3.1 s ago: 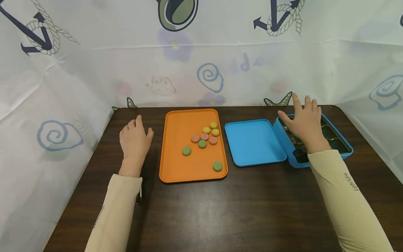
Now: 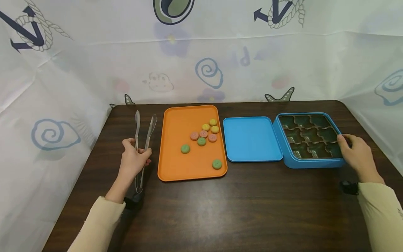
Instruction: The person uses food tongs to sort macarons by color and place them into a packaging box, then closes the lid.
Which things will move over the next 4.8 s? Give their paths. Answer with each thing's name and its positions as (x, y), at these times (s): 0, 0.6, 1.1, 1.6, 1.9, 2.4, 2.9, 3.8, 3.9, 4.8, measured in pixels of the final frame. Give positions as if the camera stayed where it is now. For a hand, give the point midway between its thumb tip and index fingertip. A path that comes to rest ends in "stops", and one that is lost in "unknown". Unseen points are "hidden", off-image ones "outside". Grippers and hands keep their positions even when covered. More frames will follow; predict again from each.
metal food tongs: (143, 148) (158, 139) (166, 136) (168, 137) (163, 141) (160, 147) (160, 149) (158, 152) (158, 152) (179, 133)
blue compartment box: (310, 139) (309, 138) (304, 136) (304, 135) (304, 135) (305, 134) (303, 130) stops
green macaron: (185, 148) (185, 148) (185, 148) (185, 148) (185, 148) (185, 148) (184, 147) (182, 146) (182, 145) (205, 126)
left hand: (138, 144) (151, 131) (163, 136) (164, 139) (160, 143) (155, 149) (156, 151) (153, 155) (154, 155) (174, 135)
right hand: (337, 135) (330, 137) (327, 134) (327, 134) (327, 133) (321, 141) stops

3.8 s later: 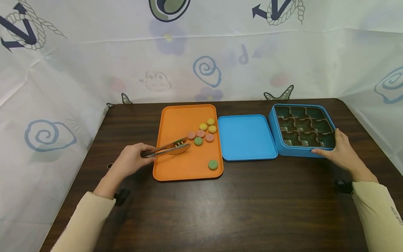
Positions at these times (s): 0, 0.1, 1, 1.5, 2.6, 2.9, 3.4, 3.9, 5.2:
metal food tongs: (155, 152) (155, 152) (176, 133) (217, 116) (266, 118) (269, 118) (269, 119) (262, 117) (183, 128)
green macaron: (179, 146) (180, 145) (203, 126) (242, 109) (284, 110) hidden hidden hidden hidden
left hand: (151, 155) (151, 155) (172, 135) (213, 118) (262, 119) (264, 120) (263, 119) (255, 117) (181, 129)

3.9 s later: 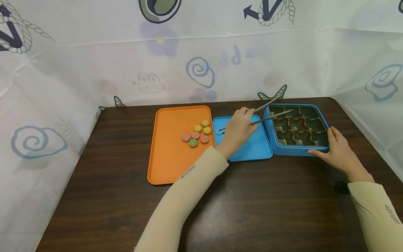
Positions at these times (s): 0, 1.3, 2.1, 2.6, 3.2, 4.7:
metal food tongs: (256, 117) (177, 130) (156, 142) (156, 143) (158, 143) (220, 114)
pink macaron: (186, 137) (186, 137) (186, 137) (186, 137) (186, 136) (248, 108)
left hand: (250, 117) (175, 131) (151, 144) (153, 146) (156, 144) (217, 115)

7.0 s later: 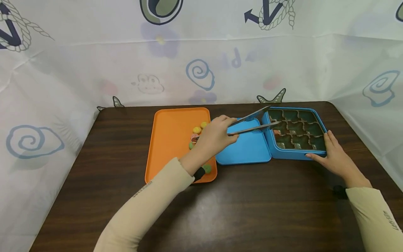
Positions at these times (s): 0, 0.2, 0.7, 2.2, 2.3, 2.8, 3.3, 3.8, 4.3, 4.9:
metal food tongs: (238, 127) (216, 130) (167, 149) (164, 156) (165, 156) (164, 156) (172, 149) (171, 148) (149, 157) (143, 160)
green macaron: (191, 146) (191, 146) (191, 146) (193, 147) (193, 147) (192, 146) (199, 139) (176, 155) (176, 155) (174, 152)
left hand: (232, 128) (212, 131) (166, 147) (164, 157) (164, 157) (164, 156) (171, 149) (170, 150) (149, 157) (142, 160)

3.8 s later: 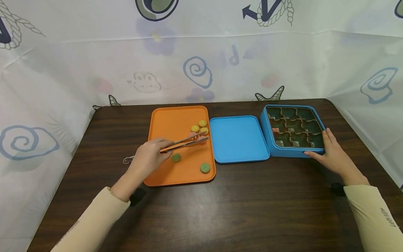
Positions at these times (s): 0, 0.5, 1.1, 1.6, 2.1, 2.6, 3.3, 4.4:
metal food tongs: (169, 148) (147, 157) (140, 160) (141, 161) (148, 155) (170, 139) (226, 123) (261, 138)
green macaron: (176, 157) (176, 157) (172, 152) (173, 151) (180, 146) (201, 131) (256, 117) hidden
left hand: (168, 149) (146, 157) (140, 160) (142, 162) (148, 156) (169, 140) (222, 124) (256, 139)

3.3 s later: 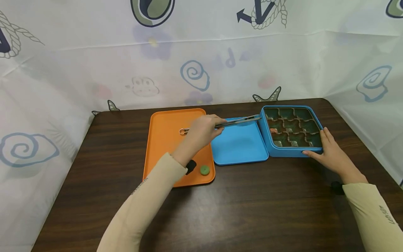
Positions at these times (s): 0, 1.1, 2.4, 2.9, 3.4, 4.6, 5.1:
metal food tongs: (224, 125) (259, 139) (183, 144) (170, 164) (175, 168) stops
green macaron: (253, 118) hidden (276, 143) stops
left hand: (220, 126) (254, 140) (182, 144) (168, 165) (173, 170) stops

